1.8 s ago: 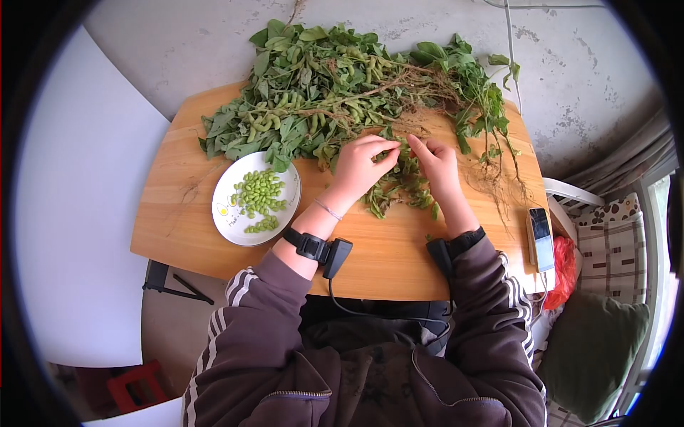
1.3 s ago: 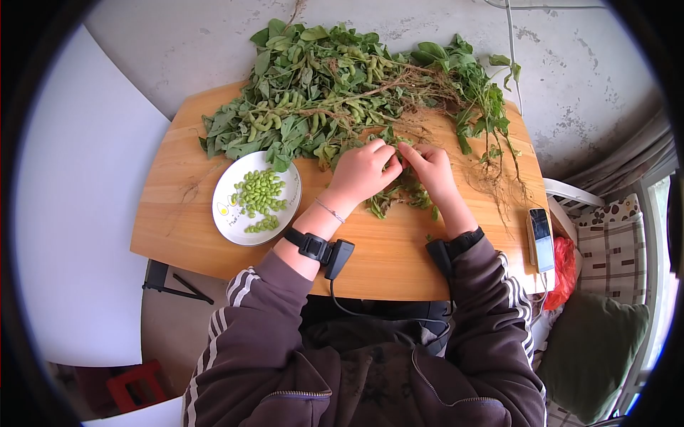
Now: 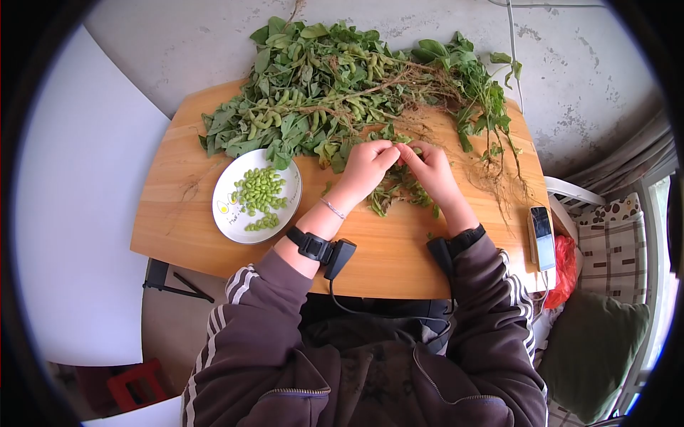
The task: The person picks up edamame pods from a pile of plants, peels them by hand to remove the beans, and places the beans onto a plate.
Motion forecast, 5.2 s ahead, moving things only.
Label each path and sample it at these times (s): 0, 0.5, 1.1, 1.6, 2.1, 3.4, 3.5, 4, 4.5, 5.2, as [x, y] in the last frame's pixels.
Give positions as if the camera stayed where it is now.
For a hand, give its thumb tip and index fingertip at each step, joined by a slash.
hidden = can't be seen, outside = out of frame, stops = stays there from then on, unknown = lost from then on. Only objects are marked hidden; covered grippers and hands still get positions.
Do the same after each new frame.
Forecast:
left hand: [396, 150]/[396, 162] [391, 145]/[390, 149] [387, 134]/[388, 146] [394, 139]/[398, 139] [396, 141]/[398, 140] [399, 144]/[395, 138] [403, 149]/[399, 136] [395, 149]/[396, 144] [391, 147]/[394, 145] [396, 142]/[399, 140]
right hand: [398, 148]/[398, 157] [404, 142]/[406, 150] [399, 149]/[404, 151] [402, 146]/[411, 138] [399, 151]/[407, 148] [405, 141]/[405, 147] [407, 140]/[405, 146] [407, 142]/[407, 149] [411, 143]/[409, 148] [405, 145]/[410, 141]

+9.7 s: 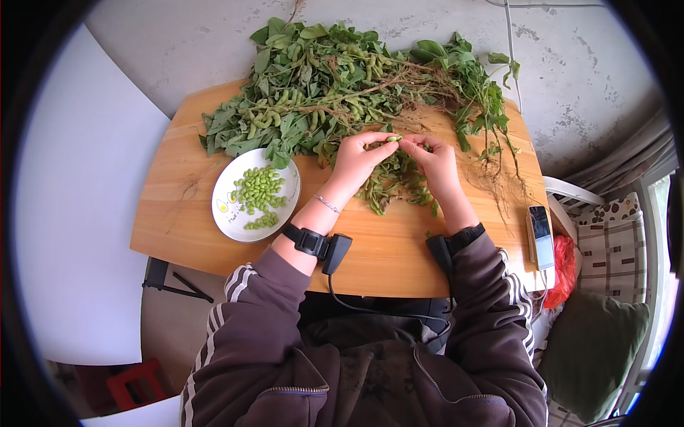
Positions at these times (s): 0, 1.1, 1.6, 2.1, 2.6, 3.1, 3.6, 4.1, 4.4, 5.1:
green edamame pod: hidden hidden hidden hidden hidden [370, 155] [379, 144] [388, 134] [394, 137] [396, 139]
left hand: [394, 145]/[395, 139] [390, 141]/[391, 142] [396, 150]/[390, 158] [391, 148]/[391, 157] [397, 151]/[394, 141] [369, 118]/[394, 127] [391, 133]/[397, 128] [390, 139]/[390, 129] [394, 140]/[393, 130] [394, 144]/[392, 134]
right hand: [404, 141]/[405, 141] [424, 129]/[420, 144] [401, 142]/[399, 135] [398, 148]/[398, 141] [430, 131]/[420, 139] [402, 142]/[391, 143] [400, 145]/[399, 144] [407, 137]/[405, 134] [403, 144]/[406, 134] [410, 133]/[404, 153]

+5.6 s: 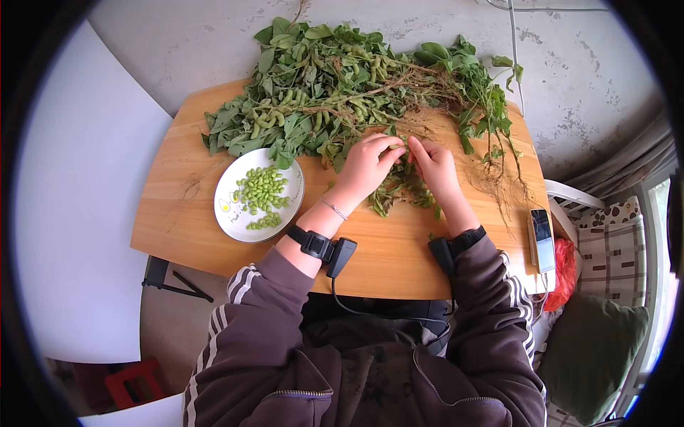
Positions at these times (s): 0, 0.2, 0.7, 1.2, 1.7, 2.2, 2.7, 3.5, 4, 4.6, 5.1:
left hand: [401, 151]/[401, 143] [402, 151]/[403, 148] [400, 151]/[404, 151] [397, 148]/[402, 151] [398, 147]/[402, 149] [394, 140]/[398, 135] [392, 138]/[396, 135] [394, 134]/[397, 139] [394, 137]/[390, 155] [394, 138]/[391, 155] [400, 140]/[398, 157]
right hand: [410, 139]/[412, 162] [410, 141]/[412, 163] [409, 142]/[412, 164] [410, 141]/[411, 163] [409, 141]/[411, 161] [418, 135]/[410, 140] [417, 137]/[409, 139] [405, 150]/[407, 141] [403, 151]/[405, 143] [405, 147]/[406, 143] [414, 142]/[414, 141]

